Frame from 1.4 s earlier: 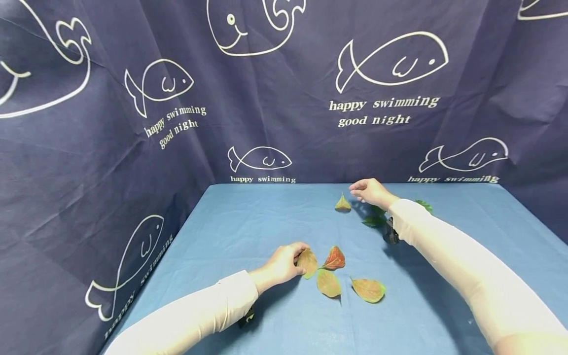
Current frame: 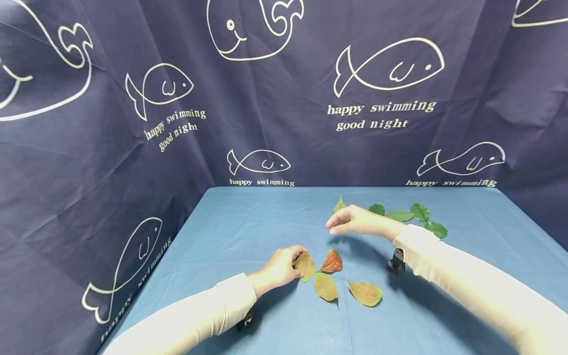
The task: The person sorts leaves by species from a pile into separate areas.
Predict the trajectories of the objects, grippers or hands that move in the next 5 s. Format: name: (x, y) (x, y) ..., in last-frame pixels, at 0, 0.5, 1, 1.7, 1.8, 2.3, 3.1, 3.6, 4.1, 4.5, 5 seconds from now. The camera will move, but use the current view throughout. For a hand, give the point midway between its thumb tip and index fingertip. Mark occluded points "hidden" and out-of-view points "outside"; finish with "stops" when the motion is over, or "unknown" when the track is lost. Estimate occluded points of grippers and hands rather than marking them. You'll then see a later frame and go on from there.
red leaf: (332, 262) (332, 262) (335, 270) (330, 254) (329, 251) (328, 240) (319, 217) (319, 206) (322, 209) (320, 213) (317, 214)
right hand: (335, 230) (340, 251) (348, 261) (346, 249) (345, 247) (343, 238) (335, 215) (332, 203) (332, 205) (330, 208) (329, 210)

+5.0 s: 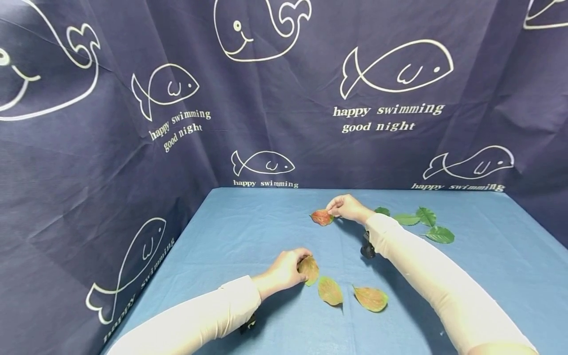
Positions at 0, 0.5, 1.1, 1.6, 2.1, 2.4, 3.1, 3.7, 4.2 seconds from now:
right hand: (334, 213) (339, 203) (360, 203) (359, 220) (360, 242) (362, 251) (368, 275) (375, 292) (376, 295)

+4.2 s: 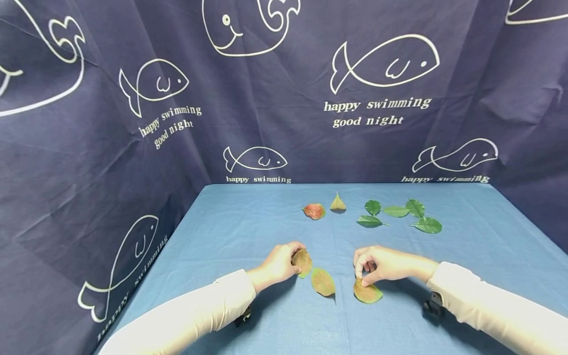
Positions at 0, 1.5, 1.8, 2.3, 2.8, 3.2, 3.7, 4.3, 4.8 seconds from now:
yellow-brown leaf with green edge: (367, 291) (344, 233) (326, 221) (311, 206) (297, 202) (292, 208) (292, 208) (298, 208) (295, 204)
right hand: (367, 285) (353, 232) (336, 219) (321, 205) (307, 202) (301, 207) (302, 207) (307, 207) (306, 203)

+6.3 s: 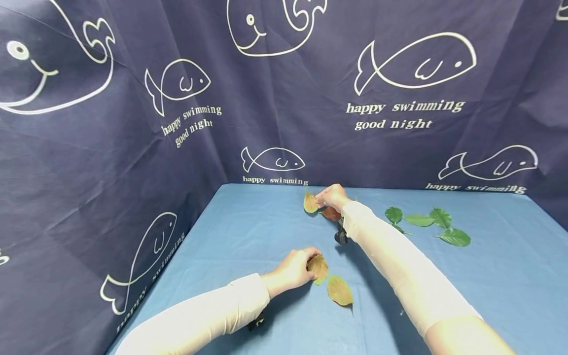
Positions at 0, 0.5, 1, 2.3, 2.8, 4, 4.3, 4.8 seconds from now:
tan oval leaf: (318, 268) (318, 268) (318, 268) (320, 267) (320, 267) (322, 266) (322, 256) (318, 244)
yellow-green oval leaf: (340, 291) (340, 291) (340, 291) (340, 291) (340, 291) (343, 282) (347, 265) (354, 242)
left hand: (326, 267) (325, 267) (325, 266) (328, 258) (331, 252) (325, 254) (322, 244) (317, 234)
right hand: (322, 200) (324, 205) (327, 198) (347, 239) (344, 275) (353, 279) (357, 262) (364, 242)

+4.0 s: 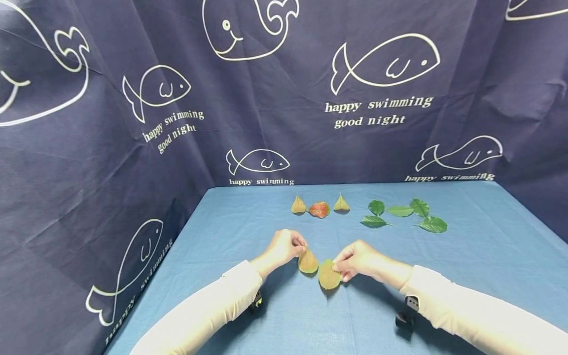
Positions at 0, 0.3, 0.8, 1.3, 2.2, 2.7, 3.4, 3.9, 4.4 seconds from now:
tan oval leaf: (308, 261) (308, 251) (304, 240) (298, 233) (292, 224) stops
yellow-green oval leaf: (329, 275) (332, 259) (338, 237) (347, 217) (351, 217) (350, 219) (347, 219) stops
left hand: (310, 250) (307, 240) (302, 230) (295, 224) (286, 218) stops
right hand: (338, 271) (341, 254) (347, 235) (360, 217) (365, 215) (366, 216) (363, 217) stops

